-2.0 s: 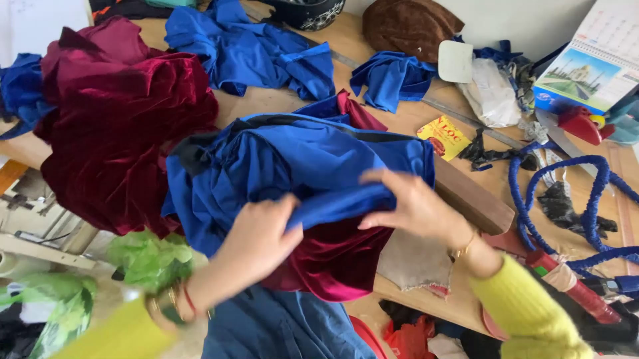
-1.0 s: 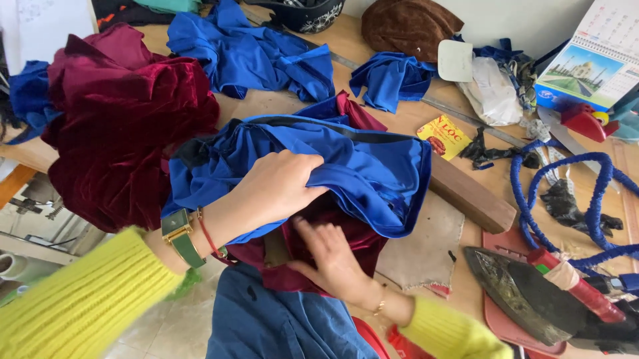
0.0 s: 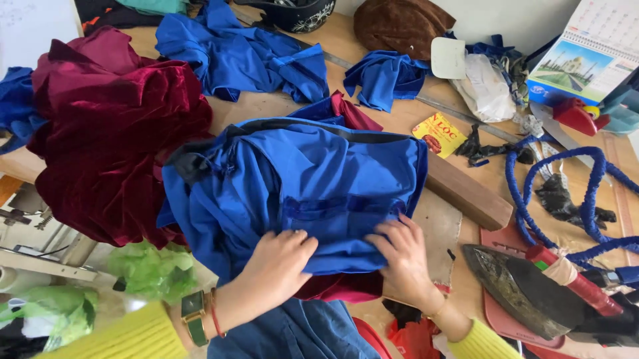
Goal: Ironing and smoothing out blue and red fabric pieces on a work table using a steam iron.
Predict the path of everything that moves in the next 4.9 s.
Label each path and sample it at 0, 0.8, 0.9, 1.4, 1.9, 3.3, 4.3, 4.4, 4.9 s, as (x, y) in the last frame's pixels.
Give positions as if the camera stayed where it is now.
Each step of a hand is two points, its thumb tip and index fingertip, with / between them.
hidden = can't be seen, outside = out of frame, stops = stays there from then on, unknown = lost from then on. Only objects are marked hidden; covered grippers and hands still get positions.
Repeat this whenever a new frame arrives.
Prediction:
small burgundy velvet scrap: (352, 113) (352, 113) (352, 113) (352, 113) (352, 113) (352, 113) (446, 63) (473, 59) (404, 335)
left hand: (308, 276)/(307, 254) (271, 223)/(275, 210) (263, 228)/(272, 212) (276, 212)/(252, 216) (272, 204)/(263, 207) (347, 263)/(324, 215) (345, 256)/(331, 213) (345, 254)/(331, 213) (376, 321)/(369, 259)
right hand: (376, 250)/(367, 237) (338, 231)/(328, 195) (338, 232)/(329, 196) (338, 230)/(329, 195) (306, 232)/(297, 197) (378, 152)/(376, 137) (513, 36)/(502, 43) (523, 34)/(517, 44) (456, 339)/(450, 335)

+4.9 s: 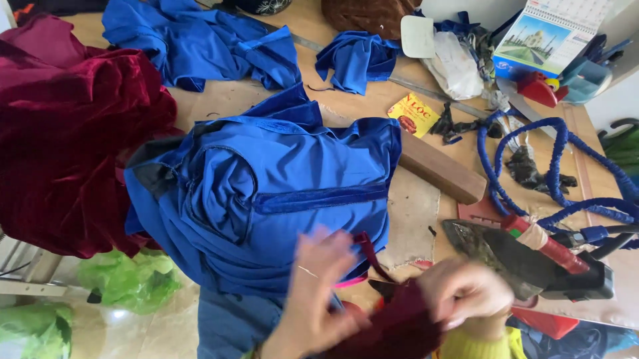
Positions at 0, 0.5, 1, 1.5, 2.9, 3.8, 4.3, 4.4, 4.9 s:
blue velvet garment: (268, 194) (268, 194) (273, 201) (273, 199) (229, 185) stops
small burgundy velvet scrap: (394, 324) (380, 294) (378, 264) (378, 264) (375, 284) (382, 108) (321, 192) stops
left hand: (367, 314)/(355, 253) (347, 299)/(343, 302) (282, 183)/(282, 158) (285, 195)/(291, 172) (381, 282)/(373, 292) (291, 74)/(283, 72) (265, 236)/(269, 213) (288, 250)/(272, 214) (307, 246)/(287, 198)
right hand: (446, 323)/(439, 319) (415, 285)/(409, 283) (366, 203)/(370, 179) (369, 211)/(370, 181) (388, 256)/(375, 240) (452, 95)/(460, 90) (375, 233)/(371, 215) (367, 243)/(362, 214) (322, 246)/(318, 195)

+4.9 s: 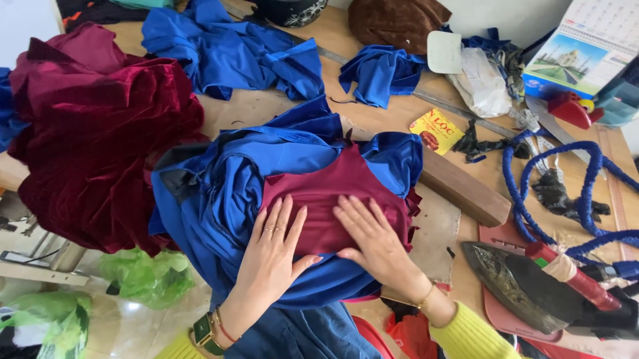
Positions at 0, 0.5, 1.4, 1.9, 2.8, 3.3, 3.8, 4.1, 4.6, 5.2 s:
small burgundy velvet scrap: (334, 204) (307, 183) stops
steam iron with red handle: (549, 289) (550, 293) (361, 235) (317, 205) (324, 202) (327, 203) (348, 201) (376, 195) (376, 212) (475, 259)
left hand: (320, 256)/(304, 207) (345, 264)/(332, 214) (293, 262)/(268, 227) (256, 235)/(250, 224) (249, 235)/(241, 225) (249, 236)/(241, 225) (255, 242)/(248, 233) (256, 238)/(249, 230) (258, 261)/(251, 249) (285, 251)/(267, 228)
right hand: (335, 257)/(334, 206) (520, 275)/(558, 237) (355, 218)/(358, 211) (315, 214)/(345, 199) (315, 215)/(350, 196) (314, 221)/(337, 182) (313, 209)/(340, 188) (315, 204)/(339, 170) (321, 223)/(343, 187) (438, 256)/(460, 232)

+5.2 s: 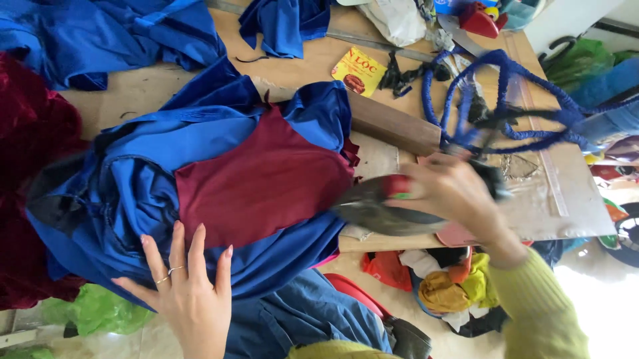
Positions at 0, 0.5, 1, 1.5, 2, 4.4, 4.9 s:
blue velvet garment: (160, 189) (160, 189) (160, 189) (160, 189) (211, 193) (41, 74) (145, 199)
small burgundy velvet scrap: (262, 182) (268, 180) (312, 191) (364, 111) (361, 115) stops
steam iron with red handle: (419, 199) (491, 211) stops
left hand: (231, 247)/(203, 229) (199, 229)/(195, 233) (345, 256)/(342, 263) (291, 231)/(250, 198) (323, 259)/(310, 221) unknown
right hand: (387, 203)/(402, 174) (475, 193)/(489, 171) (353, 227)/(323, 208) (375, 112)/(378, 62) (349, 166)/(345, 167) outside (320, 163)/(314, 143)

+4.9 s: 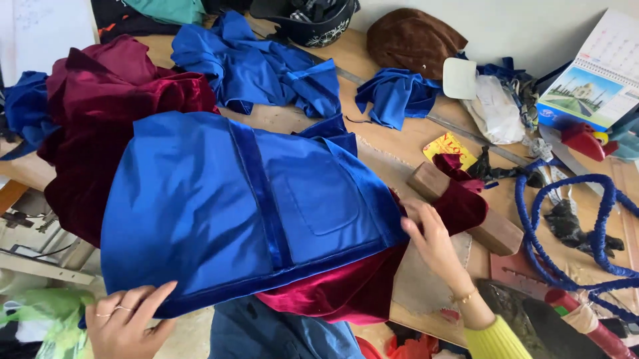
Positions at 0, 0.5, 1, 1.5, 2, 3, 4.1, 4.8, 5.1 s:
blue velvet garment: (250, 204) (253, 209) (251, 215) (254, 209) (252, 212) (248, 189) (255, 185) (233, 188) (233, 188)
small burgundy velvet scrap: (459, 197) (459, 197) (459, 197) (459, 197) (459, 197) (459, 197) (465, 200) (427, 329) (400, 328)
left hand: (156, 301)/(170, 285) (140, 340)/(138, 308) (207, 321)/(209, 302) (336, 293)/(337, 245) (228, 302)/(235, 286) (185, 243)/(193, 247) (305, 276)/(302, 235) (390, 345)/(392, 288) (377, 327)/(380, 324)
right hand: (401, 225)/(400, 205) (426, 202)/(427, 191) (404, 229)/(406, 213) (417, 243)/(418, 225) (418, 234)/(412, 222) (412, 208)/(405, 202) (482, 211)/(496, 205) (423, 333)/(414, 326) (415, 302)/(410, 296)

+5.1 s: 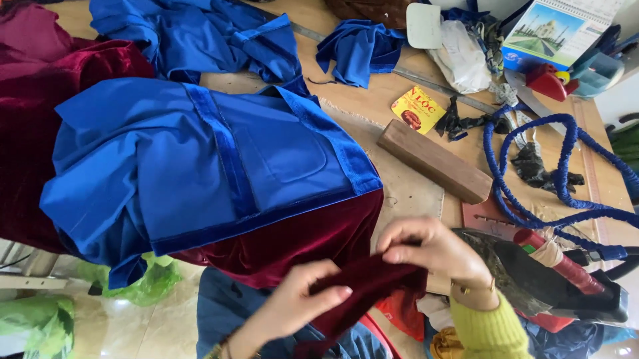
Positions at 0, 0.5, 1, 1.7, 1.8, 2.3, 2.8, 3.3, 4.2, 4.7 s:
small burgundy velvet scrap: (364, 289) (329, 246) (332, 145) (307, 191) (308, 193) (306, 186) (306, 190) (310, 189) (285, 185) (306, 198)
left hand: (350, 290)/(353, 286) (283, 266)/(267, 254) (240, 115)/(229, 138) (263, 234)/(262, 239) (263, 241)/(261, 244) (321, 250)/(311, 199) (309, 251)/(308, 220) (326, 236)/(315, 228) (307, 136)/(297, 162) (381, 249)/(382, 210)
right hand: (385, 260)/(380, 255) (398, 209)/(396, 203) (458, 90)/(449, 88) (404, 193)/(403, 189) (404, 197)/(402, 194) (339, 232)/(335, 185) (369, 227)/(369, 193) (394, 204)/(394, 193) (344, 228)/(339, 183) (394, 181)/(393, 164)

